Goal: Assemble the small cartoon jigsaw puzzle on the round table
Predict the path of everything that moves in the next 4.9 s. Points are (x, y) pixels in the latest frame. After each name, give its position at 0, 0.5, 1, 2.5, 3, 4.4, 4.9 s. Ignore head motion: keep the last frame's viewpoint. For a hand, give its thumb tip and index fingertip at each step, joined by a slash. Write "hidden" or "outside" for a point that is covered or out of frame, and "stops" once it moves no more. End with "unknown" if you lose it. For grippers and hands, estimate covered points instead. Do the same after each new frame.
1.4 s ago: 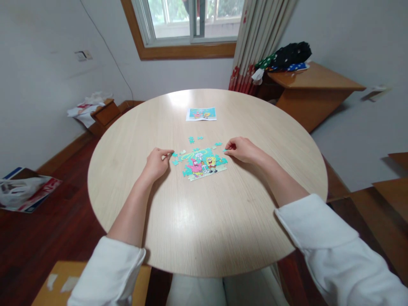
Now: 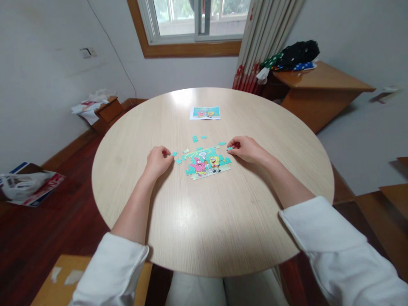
turquoise puzzle piece: (175, 154) (175, 154) (171, 156) (178, 151) (181, 152) (184, 160) (184, 162)
left hand: (170, 156)/(170, 156) (170, 156)/(171, 155) (167, 153)/(172, 157) (181, 154)/(179, 148) (187, 155)/(183, 150) (187, 164)/(182, 159) (188, 167)/(180, 163)
right hand: (228, 151)/(227, 150) (228, 150)/(226, 149) (228, 144)/(225, 146) (224, 145)/(223, 144) stops

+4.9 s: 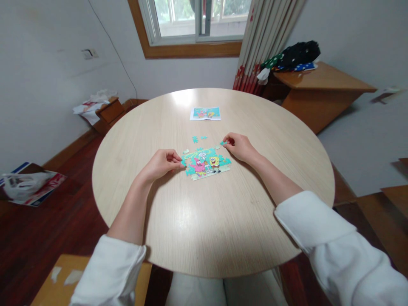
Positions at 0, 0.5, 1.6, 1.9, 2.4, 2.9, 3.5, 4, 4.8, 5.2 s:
turquoise puzzle piece: (222, 143) (222, 143) (222, 143) (222, 143) (222, 143) (220, 141) (198, 152) (175, 150) (168, 157) hidden
left hand: (188, 168)/(180, 164) (190, 170)/(184, 166) (188, 172)/(184, 169) (189, 169)/(184, 169) (189, 169)/(182, 171) (189, 168)/(182, 169) (195, 157)/(192, 154) (174, 146)/(177, 144) (167, 154)/(169, 155) (168, 152)/(172, 152)
right hand: (223, 145)/(222, 144) (224, 145)/(222, 144) (224, 145)/(223, 144) (224, 145)/(222, 144) (224, 145)/(222, 144) (222, 141)/(219, 142) (198, 155)/(200, 152) (197, 158)/(197, 155) (208, 150)/(203, 150) (208, 138)/(205, 136)

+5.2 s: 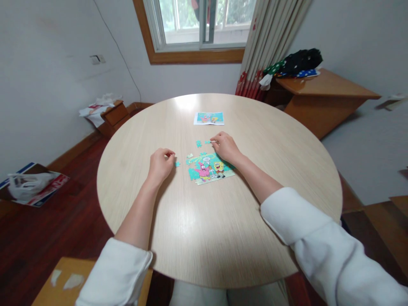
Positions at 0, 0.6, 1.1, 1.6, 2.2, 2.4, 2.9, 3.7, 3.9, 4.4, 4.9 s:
turquoise puzzle piece: (208, 142) (208, 143) (206, 142) (195, 154) (214, 143) (216, 142) hidden hidden hidden hidden hidden
right hand: (212, 142)/(208, 141) (209, 144)/(208, 144) (207, 143)/(203, 142) (194, 154)/(196, 154) (214, 140)/(212, 141) (216, 141)/(214, 141) (217, 141)/(214, 141) (205, 152)/(203, 153) (204, 152)/(203, 153) (204, 152)/(204, 152) (193, 156)/(193, 155)

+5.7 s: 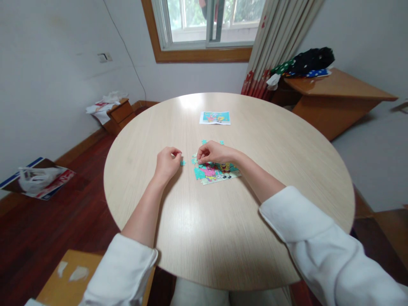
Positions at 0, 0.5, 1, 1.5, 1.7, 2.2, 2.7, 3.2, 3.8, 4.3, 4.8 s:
left hand: (179, 154)/(182, 155) (179, 154)/(182, 155) (179, 154)/(182, 155) (179, 155)/(182, 158) (179, 157)/(181, 160) (183, 163)/(181, 163) (174, 152)/(176, 156) stops
right hand: (198, 164)/(199, 163) (199, 165)/(200, 163) (200, 165)/(202, 159) (196, 159)/(203, 155) (202, 144)/(209, 142) (218, 139)/(214, 139) (221, 144)/(221, 142) (208, 146)/(204, 145) (209, 148)/(207, 147) stops

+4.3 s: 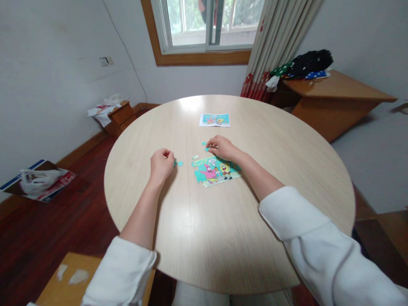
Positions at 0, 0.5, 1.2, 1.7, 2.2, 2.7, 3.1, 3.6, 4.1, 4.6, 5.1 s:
turquoise puzzle piece: (180, 164) (180, 164) (180, 164) (180, 164) (180, 164) (180, 162) (182, 163) (187, 167) (190, 165) (191, 164) (196, 146)
turquoise puzzle piece: (208, 150) (208, 149) (196, 158) (195, 166) stops
left hand: (171, 153)/(174, 157) (171, 153)/(174, 157) (171, 153)/(174, 157) (171, 153)/(174, 157) (171, 153)/(174, 156) (182, 164)/(179, 160) (185, 165)/(183, 163) (188, 165)/(185, 165) (191, 162)/(186, 162) (191, 161)/(186, 161) (186, 152)/(182, 154)
right hand: (209, 150)/(206, 149) (209, 150)/(208, 148) (197, 158)/(197, 158) (198, 166)/(197, 168) (198, 167)/(197, 168) (200, 167)/(199, 165) (199, 167)/(199, 165) (196, 162)/(195, 162) (192, 162)/(195, 166) (192, 160)/(195, 164) (193, 150)/(198, 147)

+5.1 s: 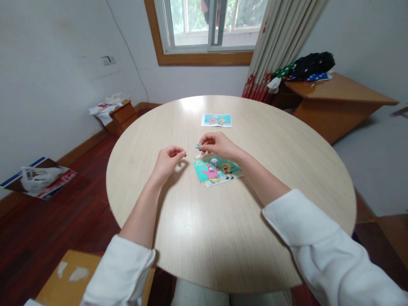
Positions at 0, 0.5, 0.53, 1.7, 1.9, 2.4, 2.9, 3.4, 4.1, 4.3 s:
turquoise puzzle piece: (243, 157) (243, 157) (243, 157) (243, 157) (243, 157) (243, 157) (243, 156) (235, 158) (232, 159) (231, 162)
turquoise puzzle piece: (198, 146) (215, 143) (219, 144) (234, 154) (249, 153) (248, 151) hidden hidden hidden hidden
left hand: (188, 152)/(184, 154) (186, 155)/(187, 157) (188, 156)/(188, 158) (206, 172)/(207, 177) (204, 164)/(206, 169) (200, 150)/(202, 154) (203, 156)/(204, 158) (205, 159)/(208, 162) (210, 166)/(213, 167) (214, 173)/(217, 169)
right hand: (195, 150)/(200, 147) (214, 142)/(210, 144) (216, 143)/(212, 145) (233, 152)/(230, 154) (248, 149)/(242, 152) (247, 149)/(244, 150) (240, 161)/(242, 158) (234, 158)/(230, 160) (230, 159)/(225, 158) (229, 160)/(224, 161)

